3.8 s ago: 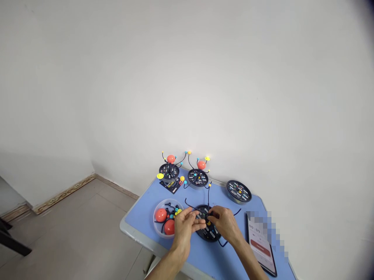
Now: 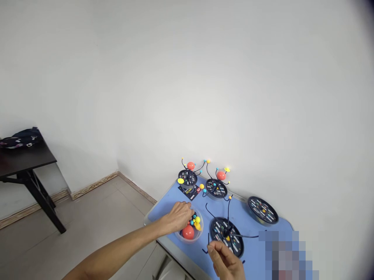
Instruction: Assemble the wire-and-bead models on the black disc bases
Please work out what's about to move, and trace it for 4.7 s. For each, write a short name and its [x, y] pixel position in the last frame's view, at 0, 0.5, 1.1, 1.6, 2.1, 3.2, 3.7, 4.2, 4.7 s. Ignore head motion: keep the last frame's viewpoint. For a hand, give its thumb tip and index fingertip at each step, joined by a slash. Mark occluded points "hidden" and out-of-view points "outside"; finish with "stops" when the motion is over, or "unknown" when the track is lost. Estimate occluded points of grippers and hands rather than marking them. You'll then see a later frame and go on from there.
bent black wire arm: [208, 244] [209, 252] [204, 248] [207, 235] [216, 238] [227, 243] [224, 250] [223, 254] [223, 254]
small black ring connector: hidden hidden [187, 208] [190, 214] [196, 218] [203, 237] [201, 244] [203, 248] [205, 248]
left hand: [187, 217]/[189, 220] [187, 216]/[189, 218] [189, 206]/[186, 209] [193, 207]/[193, 214] [199, 223]/[198, 218] [202, 241]/[206, 239] [201, 245]/[207, 244] [202, 248]/[208, 248] [205, 250]/[209, 250]
right hand: [208, 243]/[208, 252] [210, 252]/[208, 261] [210, 237]/[205, 246] [211, 234]/[209, 232] [221, 248]/[217, 235] [227, 242]/[224, 242] [228, 251]/[219, 247] [226, 253]/[219, 251] [224, 251]/[217, 251]

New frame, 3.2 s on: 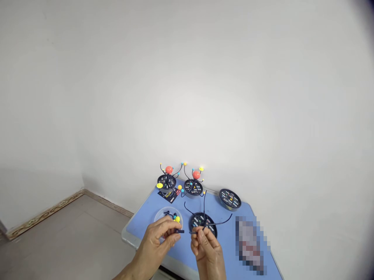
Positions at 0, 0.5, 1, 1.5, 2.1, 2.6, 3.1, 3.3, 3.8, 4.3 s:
bent black wire arm: [200, 230] [197, 236] [196, 239] [196, 239] [192, 248] [213, 246] [221, 225] [223, 219] [217, 212] [217, 213]
small black ring connector: [180, 231] [179, 237] [180, 239] [181, 239] [181, 250] [201, 246] [220, 238] [213, 222] [208, 214] [210, 215]
left hand: [180, 234]/[183, 232] [178, 237]/[183, 236] [179, 239]/[184, 237] [181, 241]/[186, 239] [178, 252]/[182, 250] [200, 255]/[198, 236] [218, 244]/[221, 242] [211, 231]/[215, 226] [207, 220]/[209, 211] [206, 218]/[210, 216]
right hand: [200, 228]/[198, 231] [199, 234]/[194, 236] [197, 236]/[193, 238] [196, 236]/[192, 239] [192, 243]/[186, 250] [214, 243]/[210, 246] unknown

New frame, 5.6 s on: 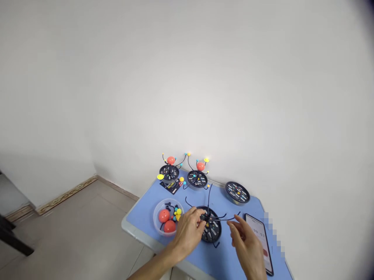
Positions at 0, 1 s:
red plastic hemisphere: [164, 215] [164, 205]
bent black wire arm: [226, 219] [216, 218]
left hand: [200, 221]/[205, 213] [159, 207]/[164, 204]
right hand: [229, 221]/[230, 215] [164, 222]/[160, 225]

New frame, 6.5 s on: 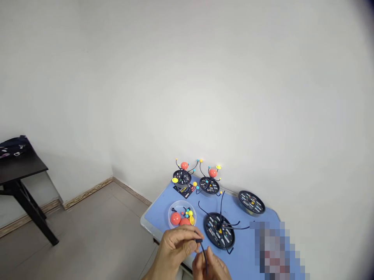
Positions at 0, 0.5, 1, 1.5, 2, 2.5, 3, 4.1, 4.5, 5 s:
curved black wire arm: hidden hidden hidden [213, 245] [211, 246] [211, 246] [213, 250] [226, 255] [238, 255] [238, 267]
small black ring connector: [198, 240] [200, 243] [193, 239] [191, 240] [192, 243] [193, 245] [197, 251] [208, 249] [219, 247] [218, 251]
left hand: [199, 242]/[204, 242] [199, 246]/[205, 243] [193, 243]/[197, 239] [191, 243]/[195, 239] [193, 246]/[197, 243] [193, 246]/[198, 244] [197, 252]/[202, 251] [207, 252]/[211, 249] [217, 249]/[220, 243] [219, 251]/[221, 251]

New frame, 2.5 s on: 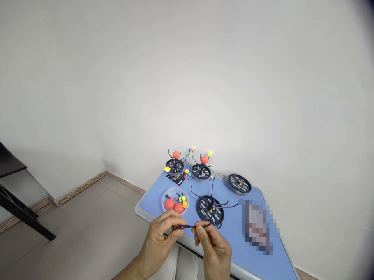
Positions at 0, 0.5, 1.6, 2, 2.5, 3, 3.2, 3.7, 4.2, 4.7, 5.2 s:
curved black wire arm: [201, 226] [203, 229] [214, 231] [225, 229] [225, 239] [221, 235] [218, 219] [217, 199] [204, 193] [205, 189] [205, 195]
small black ring connector: [184, 226] [188, 231] [198, 228] [208, 225] [208, 229] [213, 218] [215, 205] [214, 199] [213, 194] [215, 192] [214, 196]
left hand: [184, 228]/[189, 225] [188, 232]/[193, 231] [198, 230]/[201, 228] [206, 227]/[210, 221] [208, 229]/[210, 228] [213, 218]/[217, 219] [218, 205]/[221, 207] [210, 202]/[211, 194] [209, 196]/[209, 194] [215, 191]/[215, 191] [213, 194]/[212, 195]
right hand: [198, 225]/[194, 229] [199, 225]/[194, 232] [211, 229]/[203, 230] [220, 229]/[213, 226] [213, 234]/[211, 230] [213, 226]/[212, 226] [219, 215]/[213, 211] [217, 199]/[210, 198] [218, 198]/[210, 192] [216, 193]/[211, 194] [218, 197]/[213, 198]

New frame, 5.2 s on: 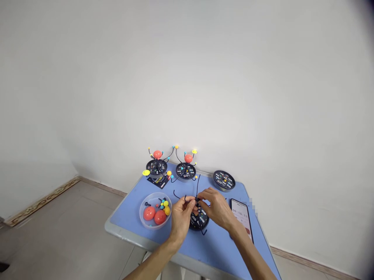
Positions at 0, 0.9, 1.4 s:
curved black wire arm: [188, 200] [190, 207] [188, 208]

